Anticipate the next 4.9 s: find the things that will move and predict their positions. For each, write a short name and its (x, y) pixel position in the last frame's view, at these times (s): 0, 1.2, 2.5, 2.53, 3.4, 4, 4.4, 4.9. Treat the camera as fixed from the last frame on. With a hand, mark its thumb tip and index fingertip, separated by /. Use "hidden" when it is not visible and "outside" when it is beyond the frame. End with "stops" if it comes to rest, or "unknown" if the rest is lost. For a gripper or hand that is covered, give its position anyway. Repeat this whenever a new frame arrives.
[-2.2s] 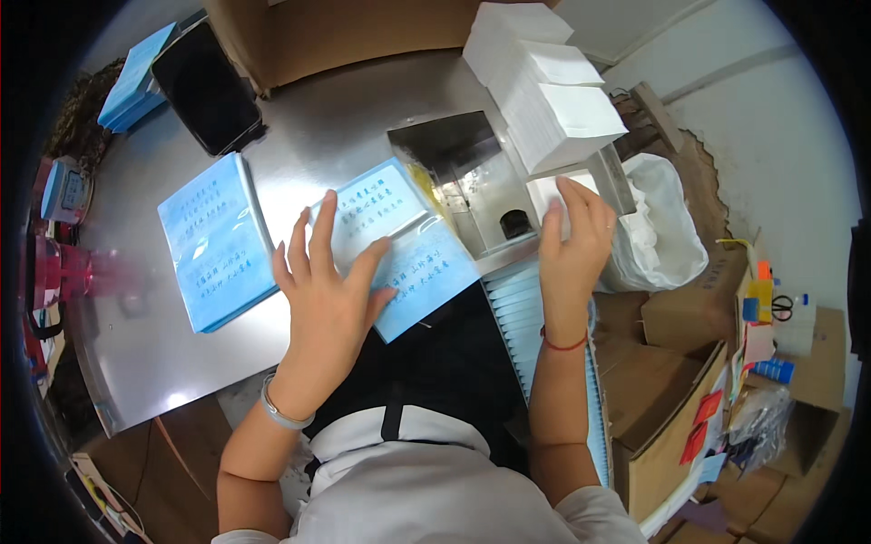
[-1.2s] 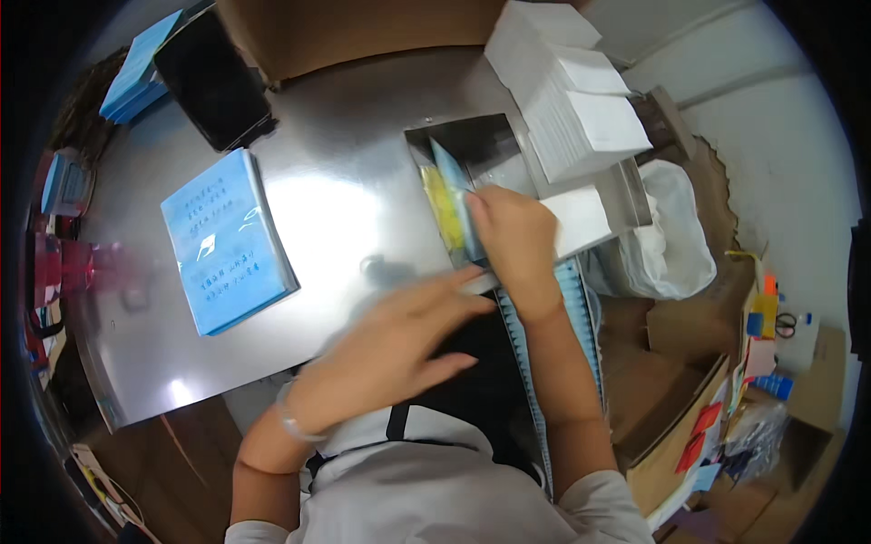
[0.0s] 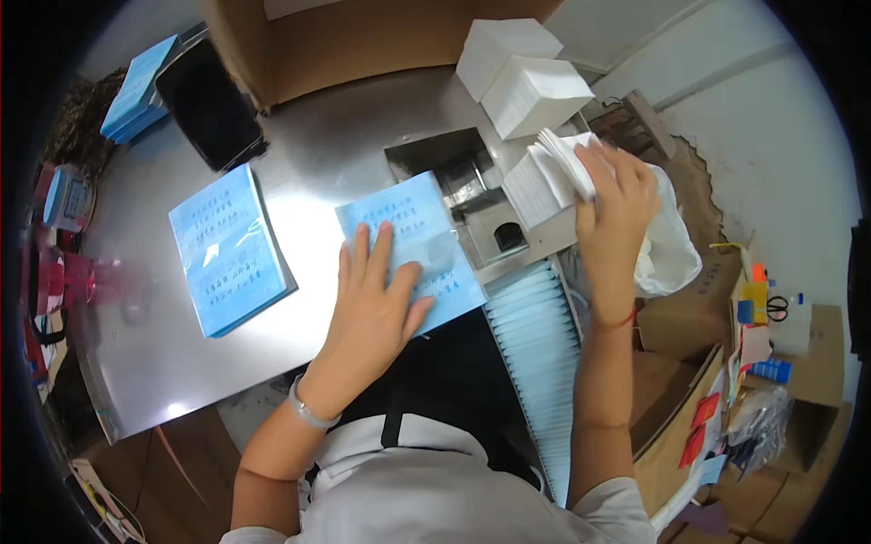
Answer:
blue printed plastic sleeve: (410, 254) (413, 267) (485, 213) (485, 213) hidden hidden hidden hidden
blue printed plastic sleeve: (227, 250) (227, 250) (402, 259) (409, 266) (404, 265) (421, 254) (481, 206) (481, 206)
blue printed plastic sleeve: hidden hidden (227, 251) (227, 251) (227, 251) (227, 251) (223, 245) (407, 264)
small bunch of white tissues: (569, 160) (426, 305) hidden hidden hidden hidden hidden hidden
small bunch of white tissues: hidden hidden hidden hidden (577, 179) (424, 239) hidden hidden
left hand: (410, 300)/(406, 273) (410, 307)/(392, 276) (410, 299)/(398, 278) (411, 304)/(402, 280) (428, 284)/(406, 242) (399, 302)/(431, 253) (225, 271)/(206, 255) (395, 310)/(395, 269)
right hand: (568, 197)/(565, 161) (571, 182)/(570, 169) (567, 202)/(569, 181) (568, 203)/(569, 181) (555, 203)/(557, 182) (424, 252)/(418, 236) (541, 202)/(546, 188) (539, 242)/(533, 210)

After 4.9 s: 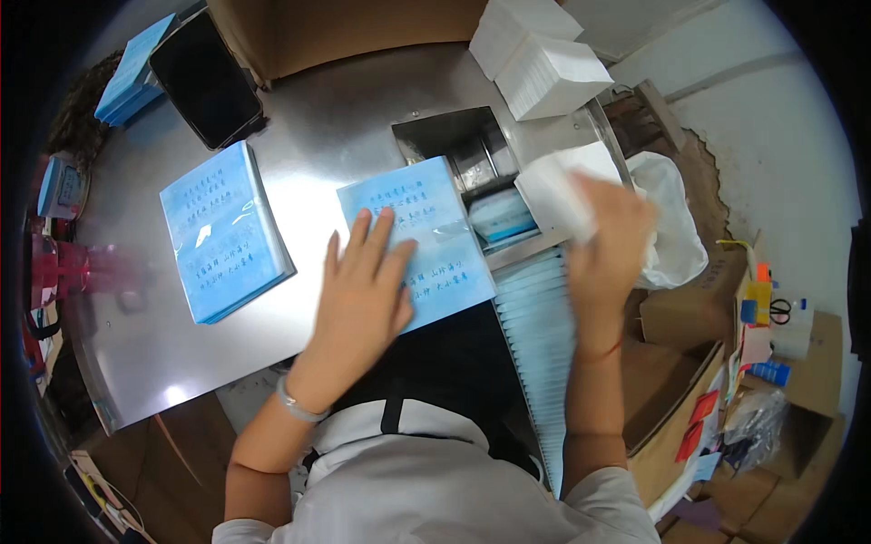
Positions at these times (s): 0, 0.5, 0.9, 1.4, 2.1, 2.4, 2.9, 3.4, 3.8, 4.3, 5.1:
blue printed plastic sleeve: (415, 245) (400, 227) (396, 221) (418, 248) (502, 203) (502, 203) hidden hidden hidden hidden hidden
blue printed plastic sleeve: (223, 231) (223, 231) (223, 231) (223, 231) (238, 200) (415, 236) (390, 232) (408, 224) (430, 233) (491, 194) hidden
blue printed plastic sleeve: hidden hidden hidden hidden hidden (222, 230) (222, 230) (222, 230) (222, 230) (212, 208) (380, 236)
small bunch of white tissues: (561, 197) (369, 198) hidden hidden hidden hidden hidden hidden hidden hidden hidden
small bunch of white tissues: hidden hidden (590, 172) (437, 264) hidden hidden hidden hidden hidden hidden hidden
small bunch of white tissues: hidden hidden hidden hidden hidden (580, 175) (415, 236) hidden hidden hidden hidden
small bunch of white tissues: hidden hidden hidden hidden hidden hidden hidden (561, 187) (433, 218) hidden hidden
small bunch of white tissues: hidden hidden hidden hidden hidden hidden hidden hidden hidden (573, 173) (408, 240)
left hand: (401, 293)/(402, 250) (385, 277)/(378, 248) (424, 261)/(396, 209) (383, 283)/(394, 237) (251, 238)/(237, 232) (414, 289)/(410, 255) (392, 291)/(394, 263) (424, 270)/(396, 217) (404, 282)/(439, 231) (232, 256)/(212, 242) (398, 304)/(395, 267)
right hand: (554, 226)/(549, 193) (539, 231)/(518, 201) (569, 191)/(573, 180) (481, 265)/(475, 232) (552, 189)/(561, 175) (583, 202)/(579, 173) (467, 235)/(450, 210) (561, 203)/(565, 179) (433, 236)/(426, 222) (544, 190)/(554, 173) (449, 245)/(435, 220)

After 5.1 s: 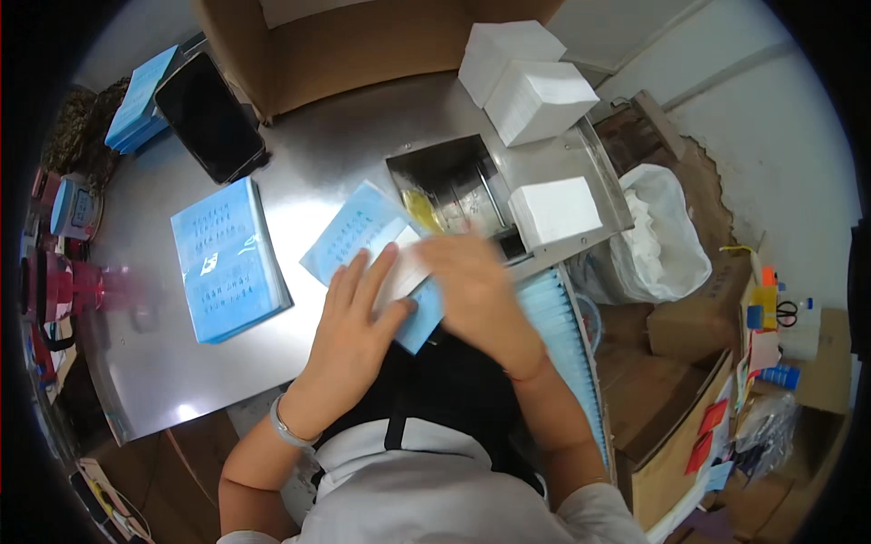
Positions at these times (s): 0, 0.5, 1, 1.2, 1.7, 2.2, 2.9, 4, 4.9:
blue printed plastic sleeve: (378, 264) (428, 267) (445, 217) (490, 214) (490, 214) hidden hidden hidden hidden
blue printed plastic sleeve: (227, 258) (227, 258) (227, 258) (224, 252) (406, 260) (396, 259) (430, 207) hidden hidden
blue printed plastic sleeve: hidden hidden hidden hidden (228, 258) (228, 258) (228, 258) (360, 254) (382, 247)
small bunch of white tissues: (404, 268) (440, 309) hidden hidden hidden hidden hidden hidden hidden
left hand: (398, 328)/(393, 293) (406, 316)/(398, 274) (399, 329)/(399, 285) (220, 280)/(208, 267) (393, 322)/(379, 286) (417, 291)/(393, 247) (434, 330)/(462, 281) (344, 308)/(352, 290) (350, 261)/(357, 229)
right hand: (444, 273)/(429, 249) (548, 236)/(546, 205) (468, 216)/(472, 212) (543, 222)/(551, 205) (458, 304)/(445, 265) (538, 229)/(545, 209) (442, 225)/(438, 219) (378, 274)/(368, 261) (533, 200)/(534, 200)

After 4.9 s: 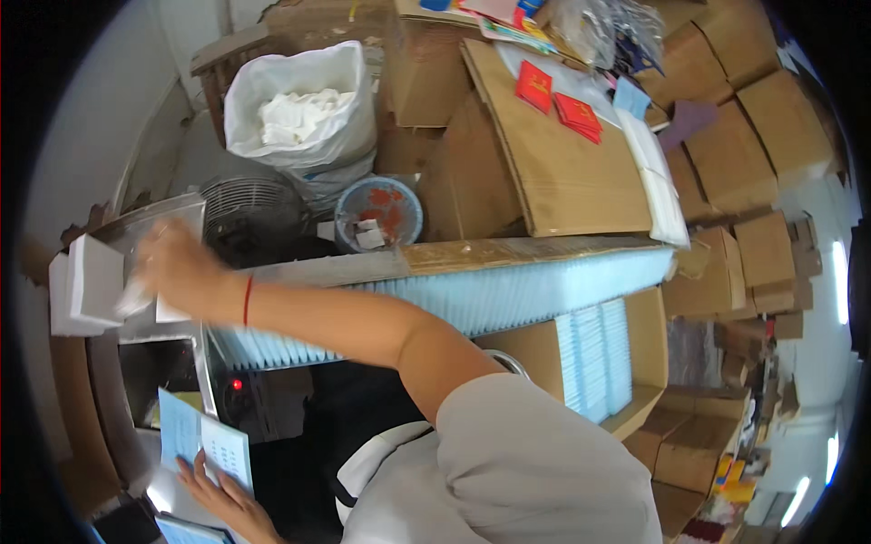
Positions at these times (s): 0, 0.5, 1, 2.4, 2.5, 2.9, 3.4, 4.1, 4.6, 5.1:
blue printed plastic sleeve: (203, 443) (177, 386) (184, 337) hidden hidden hidden hidden hidden hidden hidden
blue printed plastic sleeve: (191, 532) (191, 532) (191, 532) (205, 466) (206, 463) (203, 470) (205, 452) (203, 452) (201, 443) (162, 410)
stack of white folded tissues: (95, 282) (95, 282) (95, 282) (95, 282) (126, 275) (136, 304) stops
small bunch of white tissues: hidden hidden hidden hidden hidden (101, 289) (114, 302) (182, 455) hidden hidden
small bunch of white tissues: hidden hidden hidden hidden hidden hidden hidden (119, 290) (228, 472) hidden
row of blue tissue packets: (470, 299) (470, 299) (391, 281) (231, 440) stops
left hand: (211, 471)/(190, 458) (261, 452)/(222, 429) (242, 507)/(209, 502) (232, 460)/(218, 473) (235, 455)/(221, 473) (230, 463)/(216, 479) (246, 467)/(219, 463) (242, 459)/(206, 457) (235, 470)/(193, 454) (226, 503)/(201, 509)
right hand: (160, 314)/(160, 312) (196, 411)/(197, 405) (285, 352)/(282, 345) (84, 249)/(86, 225) (84, 231)/(92, 211) (117, 312)/(107, 299) (141, 314)/(120, 312) (136, 317)/(123, 305) (223, 451)/(204, 465) (139, 362)/(134, 351)

